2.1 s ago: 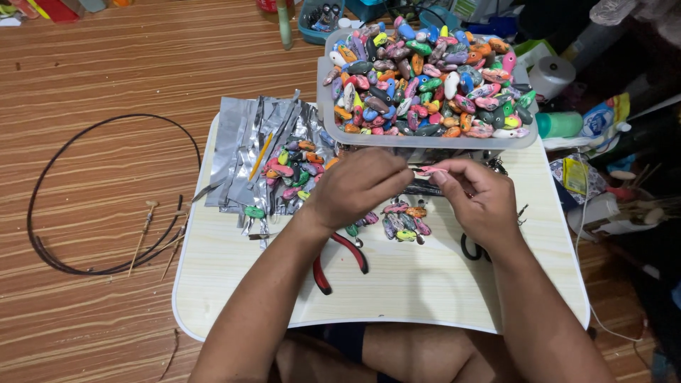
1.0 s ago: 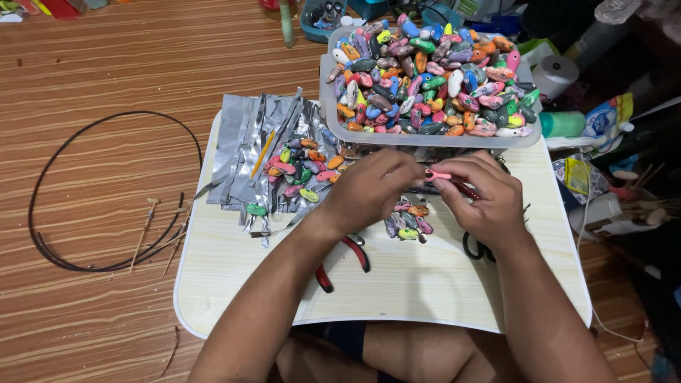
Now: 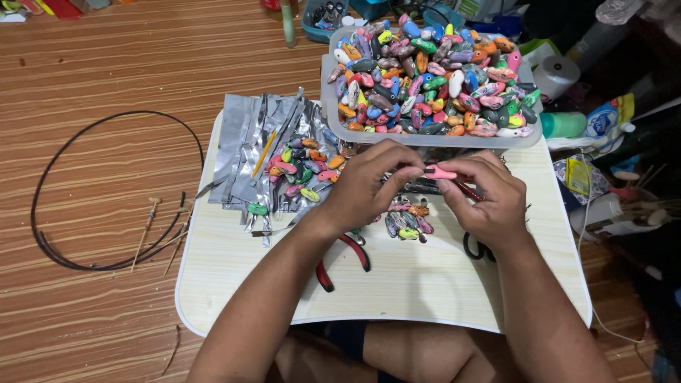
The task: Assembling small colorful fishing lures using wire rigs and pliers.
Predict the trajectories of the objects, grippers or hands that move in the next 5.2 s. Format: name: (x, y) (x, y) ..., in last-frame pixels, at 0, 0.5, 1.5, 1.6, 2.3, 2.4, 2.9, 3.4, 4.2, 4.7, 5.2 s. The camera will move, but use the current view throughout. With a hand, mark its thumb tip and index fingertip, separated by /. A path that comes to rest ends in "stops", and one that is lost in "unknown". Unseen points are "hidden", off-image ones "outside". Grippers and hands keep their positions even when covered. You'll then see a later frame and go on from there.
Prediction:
left hand: (418, 170)/(423, 166) (414, 172)/(421, 172) (413, 178)/(418, 182) (415, 176)/(420, 172) (416, 178)/(426, 181) (418, 182)/(429, 183) (416, 170)/(419, 166) (416, 173)/(426, 170) (418, 174)/(422, 171) (419, 170)/(421, 169) (412, 171)/(418, 176)
right hand: (441, 180)/(443, 168) (434, 178)/(433, 174) (430, 183)/(429, 177) (433, 184)/(435, 173) (434, 183)/(433, 176) (434, 183)/(433, 179) (431, 181)/(436, 168) (439, 181)/(441, 171) (434, 165)/(447, 169) (435, 166)/(442, 171) (437, 175)/(428, 166)

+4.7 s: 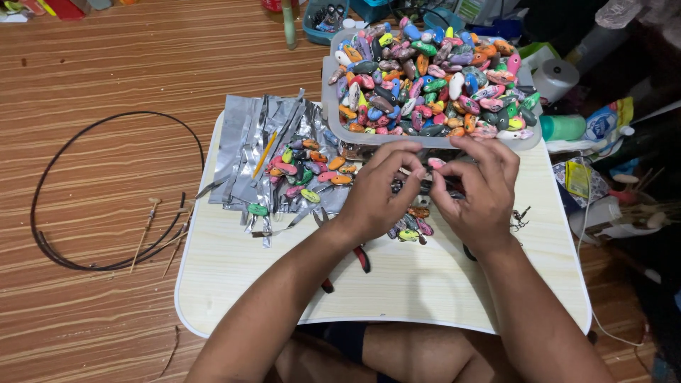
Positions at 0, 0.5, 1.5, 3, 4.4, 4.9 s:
pink fishing lure: (436, 164) (430, 175) (438, 162) (424, 186) (427, 166) (428, 167)
left hand: (419, 170)/(420, 168) (411, 171)/(417, 176) (417, 173)/(424, 171) (405, 173)/(422, 179) (405, 161)/(407, 160) (406, 164)/(406, 164)
right hand: (435, 166)/(441, 171) (436, 175)/(427, 166) (432, 171)/(436, 175) (432, 184)/(427, 181) (441, 171)/(446, 166) (438, 170)/(442, 163)

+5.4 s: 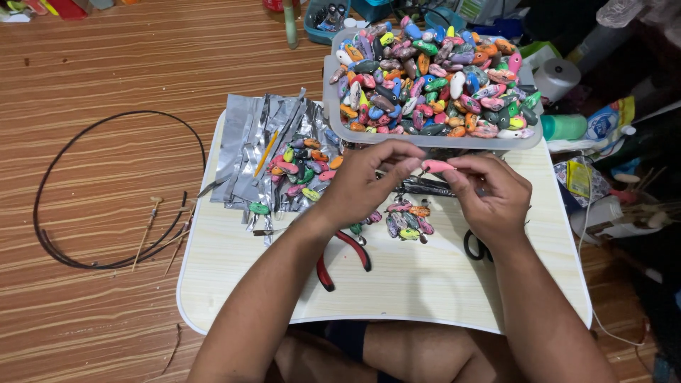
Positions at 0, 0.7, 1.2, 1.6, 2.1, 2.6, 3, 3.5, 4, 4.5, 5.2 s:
pink fishing lure: (437, 166) (430, 168) (433, 169) (426, 178) (416, 191) (413, 189) (419, 186) (432, 168) (436, 168) (440, 170) (431, 176)
left hand: (414, 165)/(422, 156) (410, 167)/(413, 164) (416, 172)/(417, 165) (409, 170)/(421, 156) (416, 180)/(427, 177) (416, 174)/(420, 175) (417, 173)/(424, 172) (424, 192)/(423, 166) (416, 178)/(423, 168) (421, 183)/(428, 174) (417, 174)/(434, 156)
right hand: (446, 169)/(450, 162) (451, 169)/(451, 165) (450, 173)/(451, 166) (444, 173)/(443, 167) (435, 180)/(436, 177) (439, 183)/(437, 180) (443, 178)/(443, 177) (446, 167)/(442, 162) (451, 164)/(449, 161) (462, 159)/(461, 159) (438, 175)/(437, 169)

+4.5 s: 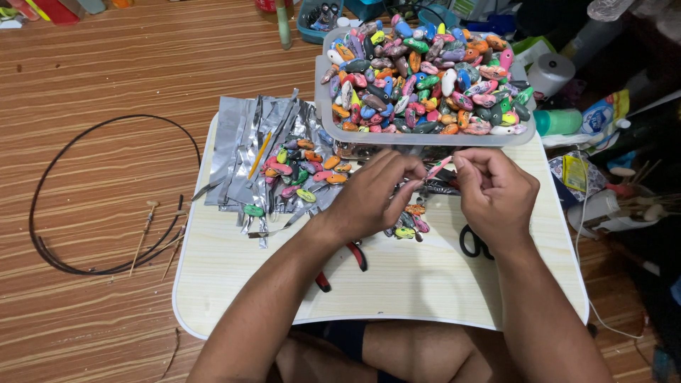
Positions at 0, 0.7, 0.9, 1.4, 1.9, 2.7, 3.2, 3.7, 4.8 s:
pink fishing lure: (436, 169) (427, 175) (423, 183) (414, 189) (425, 185) (419, 193) hidden hidden (411, 170)
left hand: (417, 182)/(424, 173) (414, 173)/(430, 155) (419, 182)/(428, 170) (413, 173)/(418, 173) (422, 184)/(426, 170) (419, 180)/(424, 174) (422, 179)/(429, 174) (419, 185)/(429, 182) (409, 169)/(411, 140)
right hand: (459, 158)/(457, 157) (435, 174)/(434, 168) (432, 175)/(432, 170) (429, 178)/(427, 175) (435, 175)/(435, 173) (440, 175)/(437, 177) (441, 174)/(442, 173) (435, 175)/(434, 172) (446, 165)/(439, 160)

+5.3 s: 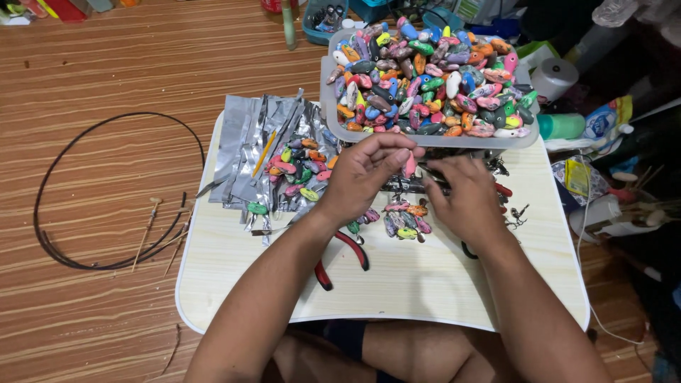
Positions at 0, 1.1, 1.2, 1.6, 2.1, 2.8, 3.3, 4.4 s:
pink fishing lure: (410, 164) (421, 173) (425, 172) (428, 174) (425, 183) (425, 171) stops
left hand: (407, 153)/(416, 140) (429, 184)/(422, 146) (431, 186)/(422, 147) (433, 187)/(424, 150) (419, 175)/(427, 167) (423, 173)/(431, 157) (425, 174)/(431, 160) (425, 181)/(434, 164)
right hand: (431, 184)/(429, 167) (441, 182)/(436, 176) (445, 181)/(439, 176) (445, 182)/(439, 175) (444, 180)/(437, 174) (441, 178)/(441, 163) (441, 181)/(445, 164) (443, 184)/(449, 168)

